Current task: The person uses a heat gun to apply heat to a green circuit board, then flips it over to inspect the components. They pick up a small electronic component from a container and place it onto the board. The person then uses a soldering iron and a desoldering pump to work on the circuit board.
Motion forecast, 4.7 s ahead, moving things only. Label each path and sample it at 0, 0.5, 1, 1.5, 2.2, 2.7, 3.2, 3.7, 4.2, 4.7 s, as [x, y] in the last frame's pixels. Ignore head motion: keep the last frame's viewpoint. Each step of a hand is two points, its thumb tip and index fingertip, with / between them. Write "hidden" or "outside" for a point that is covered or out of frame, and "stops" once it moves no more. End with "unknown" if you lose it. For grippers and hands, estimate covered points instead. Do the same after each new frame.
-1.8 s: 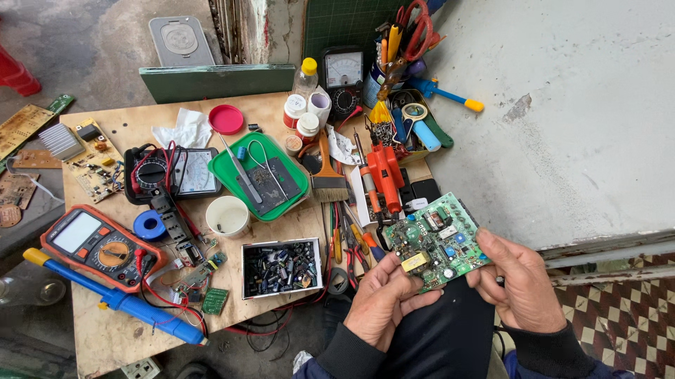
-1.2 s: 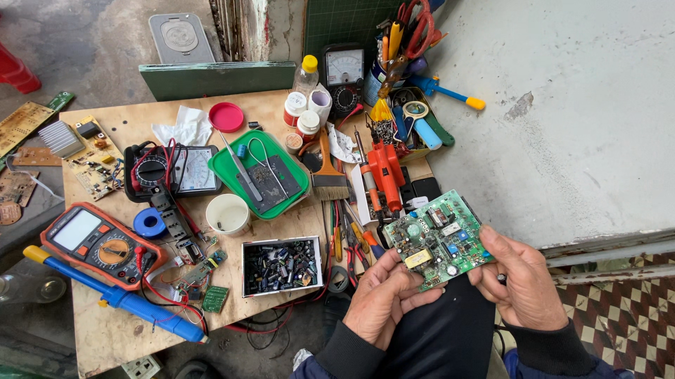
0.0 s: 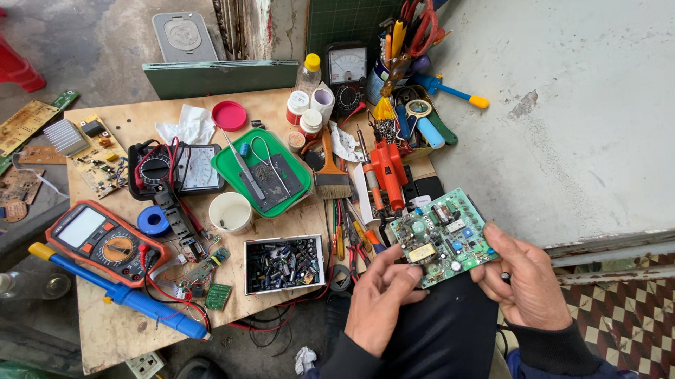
left hand: [412, 271]/[399, 245] [426, 290]/[426, 273] [419, 284]/[428, 271] [421, 285]/[431, 273] [422, 287]/[431, 282] [423, 287]/[429, 281] [424, 287]/[427, 281] [425, 286]/[426, 281] [424, 285]/[424, 277] [420, 285]/[423, 270]
right hand: [491, 231]/[469, 247] [487, 232]/[472, 258] [491, 236]/[474, 257] [495, 235]/[481, 263] [497, 234]/[481, 266] [496, 235]/[480, 269] [495, 236]/[480, 264] [493, 235]/[478, 262] [490, 236]/[472, 255] [483, 235]/[457, 246]

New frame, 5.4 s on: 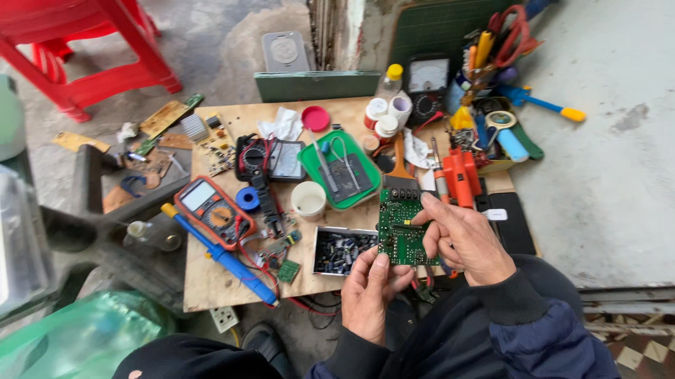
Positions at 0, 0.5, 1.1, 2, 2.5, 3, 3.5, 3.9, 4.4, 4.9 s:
green circuit board: [407, 226] [366, 236] [341, 244] stops
orange soldering gun: [462, 176] [462, 176] [462, 176] [462, 176] [462, 176] [462, 176] [462, 176] [464, 175] [496, 167] [390, 167]
white box of small components: [343, 253] [343, 253] [343, 253] [358, 262] [363, 258] [367, 254] stops
left hand: [381, 257]/[386, 250] [347, 264]/[350, 265] [328, 269]/[328, 268] [319, 265]/[316, 266] [318, 269]/[317, 266] [317, 266]/[315, 262] [316, 270]/[316, 267] [315, 268]/[313, 266] [316, 274]/[309, 270] [98, 279]/[108, 270]
right hand: [424, 198]/[411, 226] [382, 222]/[375, 240] [355, 254]/[355, 261] [361, 222]/[360, 220] [373, 240]/[369, 235] [386, 240]/[383, 235] [549, 173]/[536, 181] [473, 175]/[445, 187] [452, 188]/[452, 183] [374, 190]/[374, 192]

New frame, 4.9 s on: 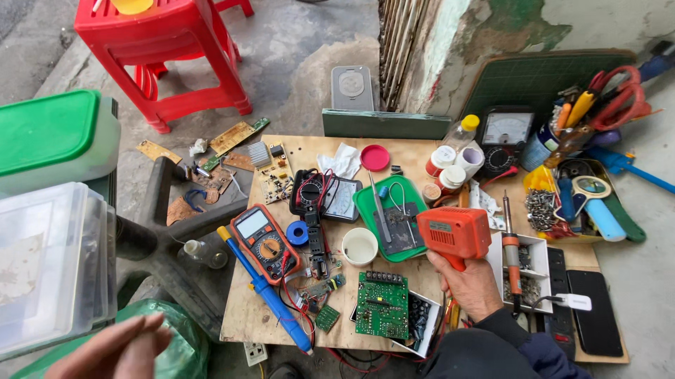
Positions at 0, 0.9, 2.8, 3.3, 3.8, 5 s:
orange soldering gun: [454, 234] [634, 331] hidden hidden [591, 279] [529, 303]
large blue desoldering pump with yellow cap: [262, 285] [262, 285] [262, 285] [259, 285] [224, 312] outside
left hand: [153, 328]/[163, 318] [219, 291]/[221, 284] [253, 335]/[251, 321] [269, 292]/[254, 296] [241, 325]/[211, 316] outside
right hand: [434, 257]/[432, 257] [591, 335]/[582, 350] unknown

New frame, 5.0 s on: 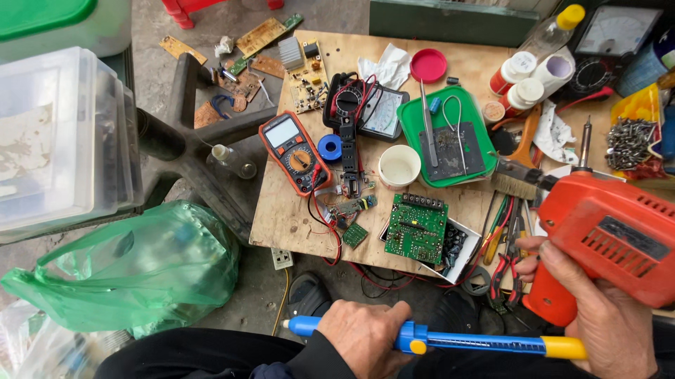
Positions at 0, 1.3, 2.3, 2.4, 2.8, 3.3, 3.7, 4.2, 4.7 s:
green circuit board: [417, 227] [417, 227] [417, 227] [418, 229] [423, 230] [446, 247] stops
orange soldering gun: [606, 242] [650, 250] [596, 248] [593, 250] [565, 253] stops
large blue desoldering pump with yellow cap: [413, 338] [386, 299] [367, 257] [367, 257] [378, 261] [443, 302] [447, 310] [449, 311] [436, 299]
left hand: [415, 352]/[391, 327] [409, 304]/[385, 306] [390, 253]/[387, 250] [391, 253]/[387, 251] [402, 257]/[397, 255] [448, 284]/[444, 277] [447, 284]/[446, 282] [457, 289]/[448, 282] [440, 286]/[439, 276]
right hand: [547, 247]/[541, 239] [589, 244]/[614, 215] [530, 250]/[534, 236] [528, 252]/[533, 235] [508, 256]/[510, 241] [514, 247]/[522, 226] stops

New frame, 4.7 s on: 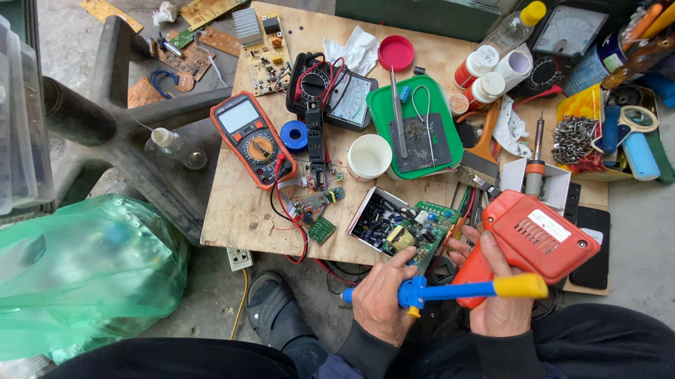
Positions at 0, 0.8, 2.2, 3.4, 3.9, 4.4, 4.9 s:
green circuit board: [420, 235] [391, 221] stops
orange soldering gun: [533, 239] [539, 248] [507, 261] [456, 279] [440, 279] [434, 276] [433, 276]
large blue desoldering pump with yellow cap: [413, 294] [342, 251] [332, 246] [331, 236] [276, 219] [286, 212] [283, 208]
left hand: [416, 279]/[415, 270] [366, 243]/[358, 235] [359, 238]/[356, 241] [359, 234]/[347, 222] [300, 206]/[291, 197] [291, 197]/[289, 183] [288, 196]/[287, 185]
right hand: [486, 236]/[491, 217] [494, 244]/[496, 224] [464, 262]/[460, 245] [421, 297]/[425, 269] [410, 300]/[409, 291] [406, 297]/[409, 280] [404, 298]/[408, 289]

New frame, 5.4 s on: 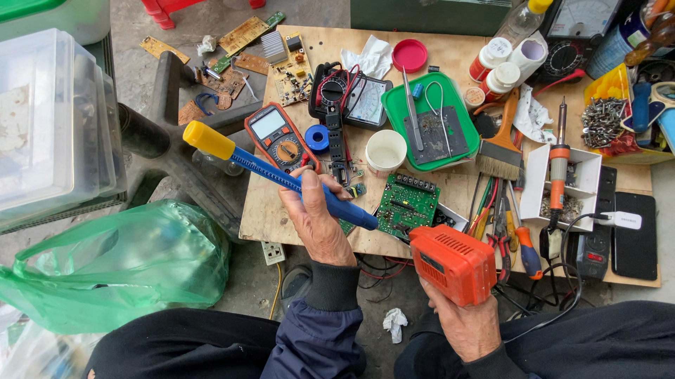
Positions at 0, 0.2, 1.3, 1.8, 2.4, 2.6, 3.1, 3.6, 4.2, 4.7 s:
orange soldering gun: [452, 264] [453, 264] [454, 266] [454, 268] [456, 269] [489, 273] [622, 202] [531, 197] [547, 210] [466, 259]
large blue desoldering pump with yellow cap: [304, 191] [304, 190] [315, 167] [323, 164] [310, 168] [286, 172] [426, 317] [433, 297] [382, 291] [303, 184]
left hand: [307, 178]/[304, 170] [306, 177]/[306, 171] [316, 160]/[318, 159] [325, 156]/[325, 153] [317, 149]/[309, 145] [316, 161]/[285, 144] [429, 320]/[444, 277] [439, 303]/[442, 279] [389, 302]/[391, 281] [319, 161]/[313, 151]
right hand: [425, 286]/[433, 263] [425, 286]/[437, 258] [427, 288]/[434, 269] [437, 296]/[428, 272] [426, 289]/[436, 266] [444, 278]/[513, 235] [570, 215]/[564, 186] [475, 224]/[464, 212] [484, 229]/[479, 238] [435, 280]/[443, 259]

